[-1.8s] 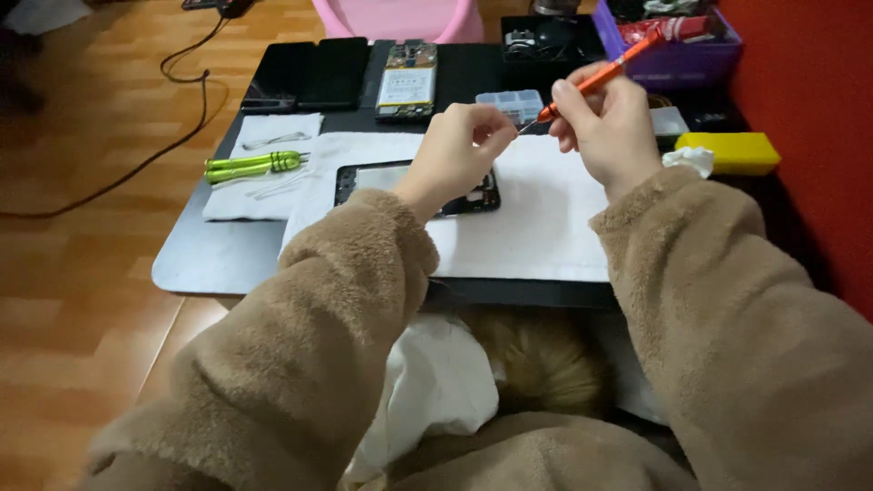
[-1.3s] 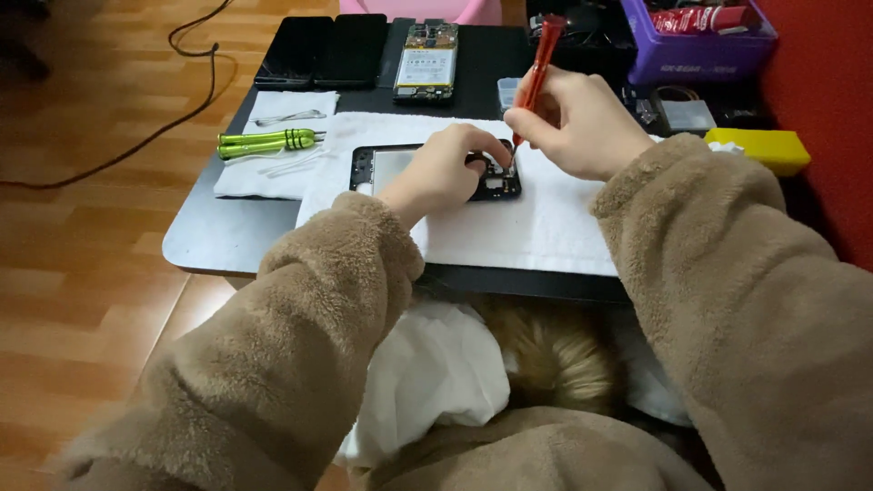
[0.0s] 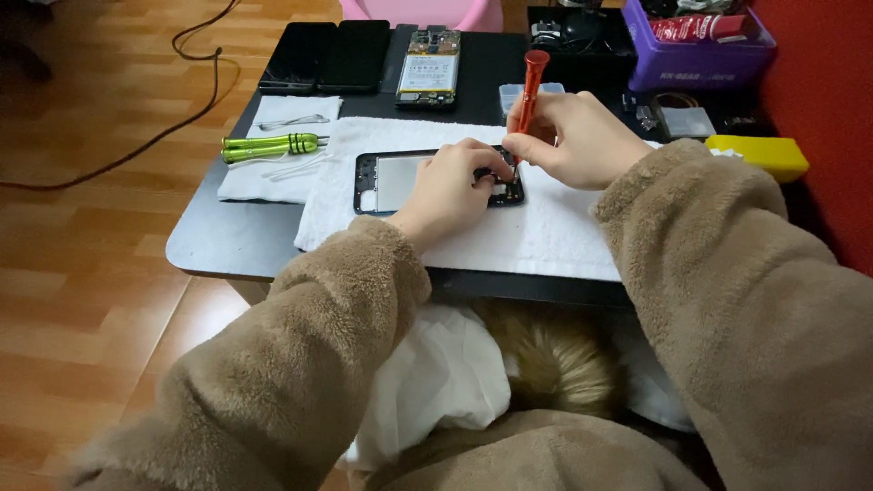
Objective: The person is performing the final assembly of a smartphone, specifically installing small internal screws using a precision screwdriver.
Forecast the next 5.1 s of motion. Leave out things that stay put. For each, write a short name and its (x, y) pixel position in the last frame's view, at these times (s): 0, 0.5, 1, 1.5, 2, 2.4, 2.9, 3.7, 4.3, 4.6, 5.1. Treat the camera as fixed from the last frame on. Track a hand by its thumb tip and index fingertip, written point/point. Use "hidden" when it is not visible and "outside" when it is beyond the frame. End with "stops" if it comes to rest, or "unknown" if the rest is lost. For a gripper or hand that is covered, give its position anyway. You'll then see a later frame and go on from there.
left hand: (484, 186)/(508, 185) (488, 186)/(508, 184) (515, 209)/(493, 136) (525, 164)/(523, 157) (538, 159)/(521, 142) (531, 147)/(527, 148) (530, 153)/(516, 131) (534, 157)/(526, 134) (528, 150)/(527, 141) (520, 152)/(530, 147) (524, 148)/(508, 146)
right hand: (512, 141)/(514, 140) (518, 142)/(519, 142) (498, 128)/(542, 154) (502, 122)/(546, 159) (522, 119)/(536, 118) (506, 128)/(522, 117) (506, 120)/(537, 119) (520, 113)/(530, 113) (515, 122)/(513, 109) (521, 121)/(518, 122) (502, 123)/(530, 128)

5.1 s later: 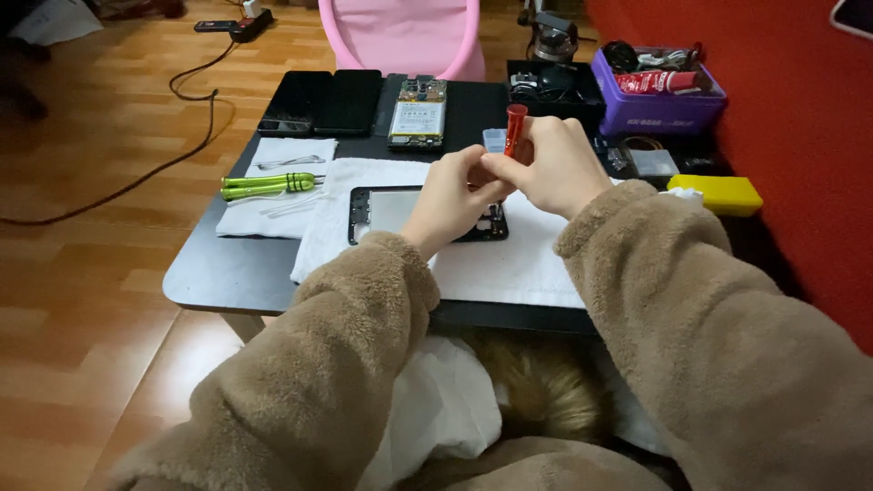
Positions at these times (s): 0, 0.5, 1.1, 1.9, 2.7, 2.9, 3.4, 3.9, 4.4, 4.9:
red precision screwdriver: (510, 154) (510, 149) (505, 154) (507, 153) (516, 150) (512, 154) (519, 151) (518, 153) (544, 139) (533, 147)
left hand: (511, 184)/(497, 181) (500, 177)/(511, 171) (511, 191)/(502, 181) (516, 183)/(497, 171) (520, 195)/(503, 180) (521, 187)/(499, 180) (510, 183)/(519, 182) (491, 214)/(478, 172) stops
right hand: (492, 161)/(517, 166) (510, 157)/(510, 157) (491, 163)/(503, 160) (489, 156)/(511, 157) (502, 154)/(522, 167) (493, 160)/(523, 167) (511, 164)/(517, 168) (502, 160)/(527, 175) (523, 161)/(524, 156) (518, 168)/(516, 164)

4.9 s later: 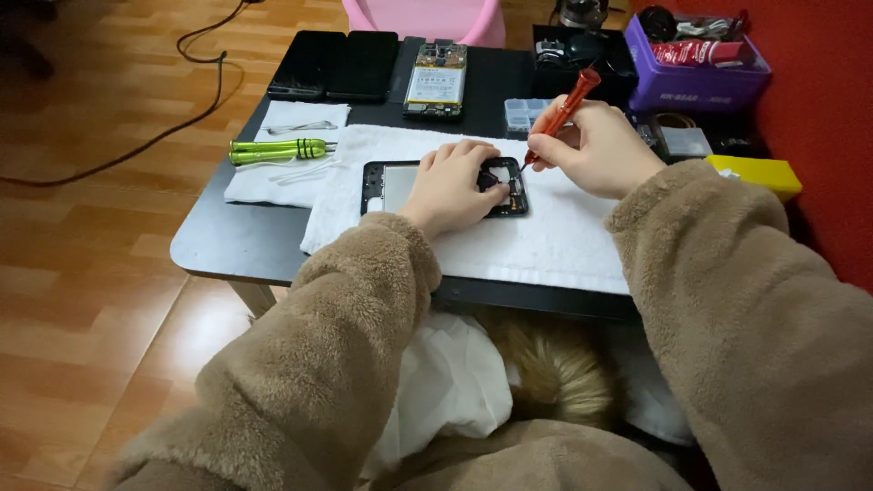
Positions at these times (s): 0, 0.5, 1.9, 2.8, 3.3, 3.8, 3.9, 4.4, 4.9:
red precision screwdriver: (557, 121) (552, 115) (537, 117) (563, 123) (553, 132) (559, 132) (557, 132) (558, 131) (545, 128)
right hand: (539, 144)/(537, 140) (537, 135)/(533, 135) (497, 133)/(539, 161) (536, 134)/(539, 150) (531, 149)/(532, 160) (540, 145)/(538, 155) (535, 147)/(535, 157) (535, 143)/(535, 153) (518, 151)/(535, 166)

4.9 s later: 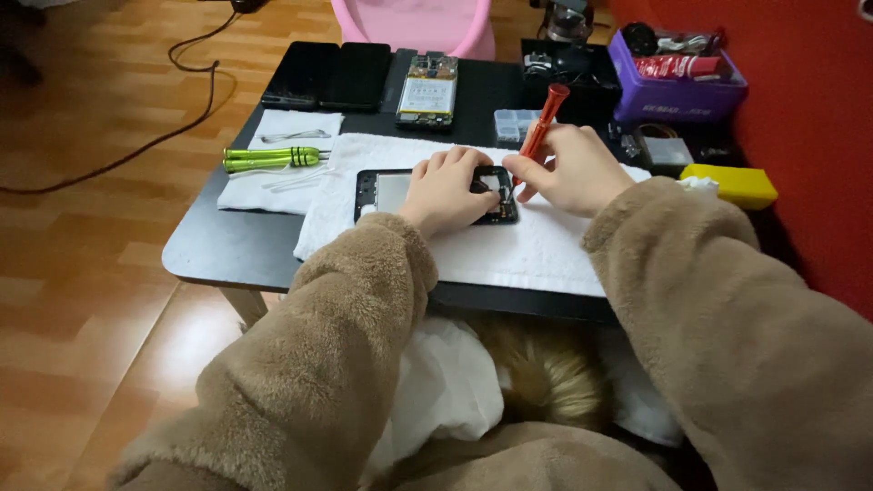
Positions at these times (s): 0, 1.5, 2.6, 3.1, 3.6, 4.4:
left hand: (498, 201)/(487, 168) (513, 197)/(486, 174) (521, 194)/(510, 176) (517, 185)/(516, 176) (525, 186)/(521, 164) (484, 179)/(475, 144)
right hand: (509, 161)/(525, 175) (511, 173)/(512, 175) (505, 149)/(536, 178) (503, 147)/(519, 150) (506, 148)/(531, 153) (512, 155)/(522, 160)

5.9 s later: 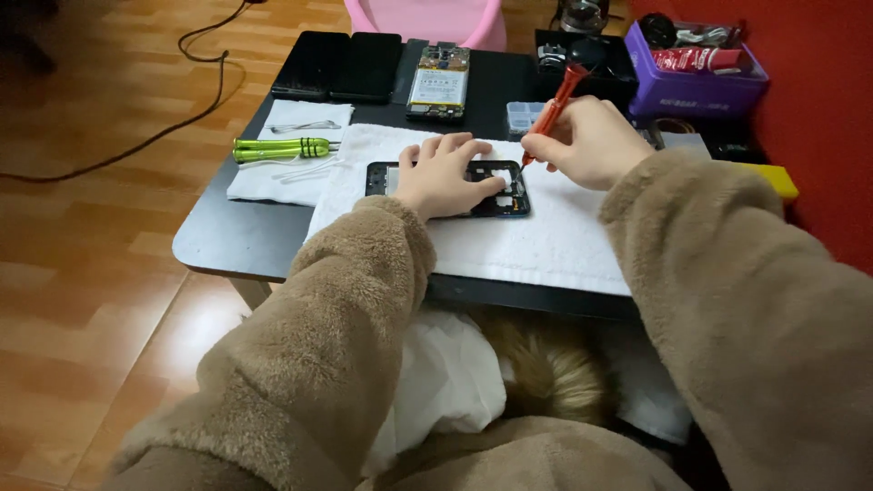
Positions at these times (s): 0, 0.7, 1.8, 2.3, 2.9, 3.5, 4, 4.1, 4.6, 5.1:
red precision screwdriver: (548, 119) (550, 129) (603, 188) stops
black smartphone frame: (447, 190) (447, 190) (484, 180) (479, 181) (469, 176) stops
small black phone component: hidden hidden hidden hidden hidden (564, 177) (370, 132) (347, 135) (309, 140) (308, 154)
left hand: (502, 180)/(488, 151) (497, 179)/(489, 149) (518, 222)/(531, 138) (540, 209)/(525, 148) (547, 216)/(530, 145) (565, 163)/(550, 191) (356, 119)/(361, 134) (331, 125)/(336, 139) (291, 130)/(308, 143) (290, 140)/(295, 149)
right hand: (531, 144)/(534, 149) (525, 151)/(530, 162) (642, 148)/(659, 149) (648, 145)/(652, 133) (638, 125)/(653, 126) (577, 187)/(570, 179) (472, 162)/(467, 156) (427, 154)/(413, 151) (354, 157)/(354, 157) (355, 165)/(340, 160)

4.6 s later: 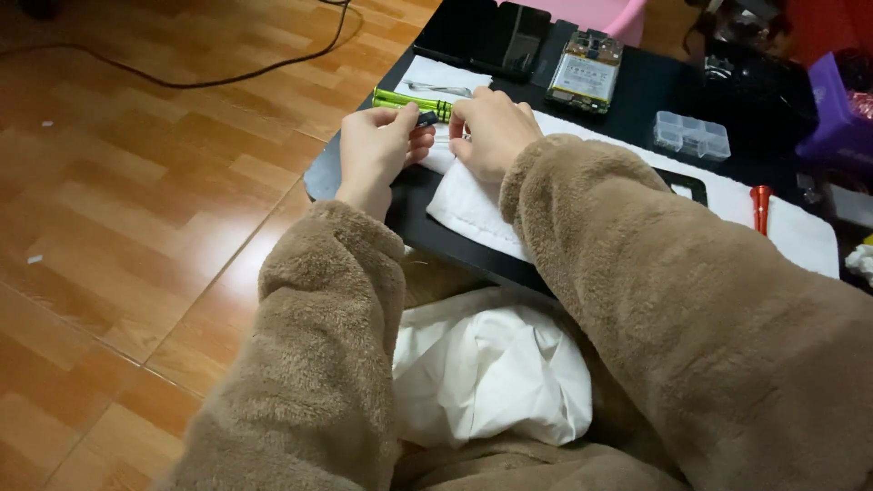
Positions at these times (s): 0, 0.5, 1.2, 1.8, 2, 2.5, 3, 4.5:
small black phone component: (426, 120) (416, 134) (416, 128) (417, 135) (417, 136) (418, 134) (418, 134) (399, 122)
left hand: (412, 107)/(423, 123) (406, 116)/(403, 126) (404, 114)/(404, 123) (403, 120)/(403, 126) (405, 120)/(405, 127) (403, 120)/(403, 128) (404, 117)/(404, 126) (381, 109)/(386, 118)
right hand: (460, 146)/(460, 146) (467, 155)/(452, 147) (464, 155)/(459, 150) (460, 157)/(456, 153) (459, 155)/(454, 153) (464, 153)/(460, 157) (463, 152)/(458, 158) (446, 144)/(444, 135)

